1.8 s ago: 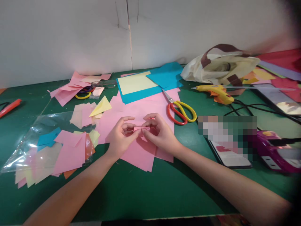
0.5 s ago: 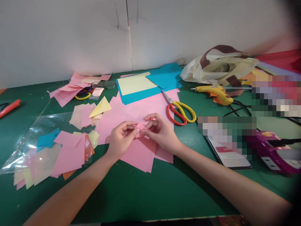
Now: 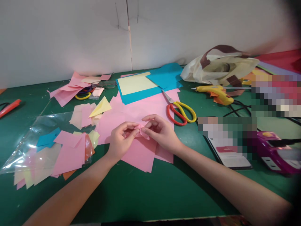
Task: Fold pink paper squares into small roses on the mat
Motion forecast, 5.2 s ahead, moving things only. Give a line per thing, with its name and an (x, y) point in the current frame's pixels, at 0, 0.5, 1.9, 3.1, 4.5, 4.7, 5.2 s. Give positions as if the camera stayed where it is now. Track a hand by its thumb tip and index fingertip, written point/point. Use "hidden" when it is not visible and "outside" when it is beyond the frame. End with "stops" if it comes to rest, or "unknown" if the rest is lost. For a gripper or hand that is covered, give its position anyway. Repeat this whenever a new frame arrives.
left hand: (139, 129)/(139, 127) (140, 130)/(139, 127) (141, 130)/(138, 125) (138, 127)/(144, 131) (139, 131)/(138, 122) (140, 131)/(138, 121) (141, 130)/(138, 130)

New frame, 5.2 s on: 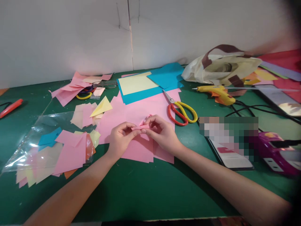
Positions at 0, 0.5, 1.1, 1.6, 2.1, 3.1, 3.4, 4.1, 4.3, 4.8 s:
left hand: (141, 130)/(139, 129) (140, 129)/(138, 118) (144, 132)/(142, 126) (141, 131)/(135, 124) (138, 132)/(141, 131) (141, 130)/(140, 131) (140, 127)/(139, 131) (143, 130)/(142, 135) (142, 129)/(140, 136) (141, 127)/(142, 130)
right hand: (142, 129)/(145, 126) (142, 130)/(143, 129) (144, 128)/(143, 128) (144, 129)/(146, 123) (143, 132)/(141, 129) (143, 130)/(141, 131) (144, 129)/(140, 120) (145, 128)/(143, 124) (147, 129)/(141, 124) (148, 129)/(143, 129)

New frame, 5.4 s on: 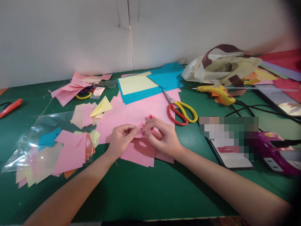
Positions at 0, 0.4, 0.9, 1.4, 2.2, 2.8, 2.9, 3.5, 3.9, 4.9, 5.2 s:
small folded pink paper: (140, 130) (140, 129) (140, 129) (140, 130) (139, 131) (140, 133) (140, 133) (138, 129) (136, 125) (141, 125) (141, 124)
left hand: (140, 128)/(142, 131) (141, 130)/(142, 132) (140, 131)/(140, 130) (141, 131)/(138, 130) (137, 125)/(137, 131) (139, 128)/(139, 130) (140, 128)/(140, 126) (135, 123)/(135, 121) (134, 122)/(134, 118) (140, 129)/(139, 124) (142, 131)/(140, 125)
right hand: (148, 132)/(144, 133) (146, 129)/(140, 126) (144, 129)/(138, 128) (145, 129)/(139, 132) (142, 128)/(142, 131) (143, 129)/(145, 123) (143, 131)/(146, 124) (141, 136)/(137, 135) (146, 129)/(138, 130) (145, 128)/(145, 131) (144, 128)/(145, 131)

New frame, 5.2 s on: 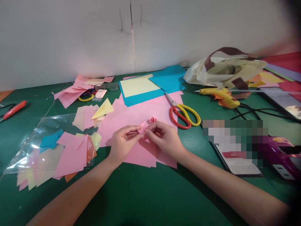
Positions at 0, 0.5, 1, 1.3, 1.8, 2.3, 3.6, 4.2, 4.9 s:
small folded pink paper: (143, 127) (143, 128) (143, 129) (143, 130) (141, 131) (142, 131) (141, 135) (141, 135) (143, 133)
left hand: (144, 134)/(142, 128) (145, 134)/(144, 126) (145, 135)/(143, 126) (144, 134)/(142, 127) (141, 131)/(141, 124) (141, 132)/(145, 124) (139, 129)/(144, 134) (140, 129)/(144, 132) (146, 135)/(145, 130)
right hand: (146, 131)/(147, 134) (146, 131)/(148, 135) (146, 130)/(150, 132) (146, 130)/(149, 132) (146, 133)/(143, 131) (147, 130)/(144, 128) (148, 134)/(141, 134) (145, 134)/(140, 134) (145, 132)/(144, 135)

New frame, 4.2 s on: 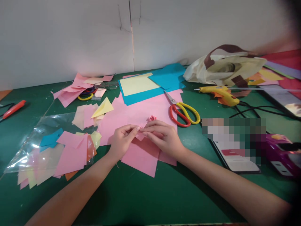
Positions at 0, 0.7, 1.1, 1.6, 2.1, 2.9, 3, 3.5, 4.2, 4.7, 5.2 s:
left hand: (140, 127)/(143, 130) (146, 133)/(144, 129) (147, 134)/(146, 134) (148, 136)/(148, 139) (148, 136)/(148, 137) (145, 132)/(147, 133) (144, 131)/(146, 132) (142, 133)/(144, 131) (140, 133)/(139, 121) (141, 133)/(142, 129) (142, 134)/(142, 131)

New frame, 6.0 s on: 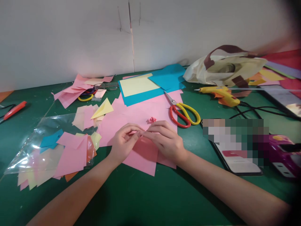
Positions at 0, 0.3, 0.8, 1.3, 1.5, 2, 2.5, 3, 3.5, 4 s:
right hand: (150, 135)/(139, 135) (150, 133)/(145, 136) (149, 134)/(139, 135) (146, 131)/(143, 132) (146, 130)/(144, 132) (148, 133)/(146, 137) (146, 133)/(143, 134) (143, 134)/(142, 136) (145, 130)/(144, 135) (144, 131)/(143, 134)

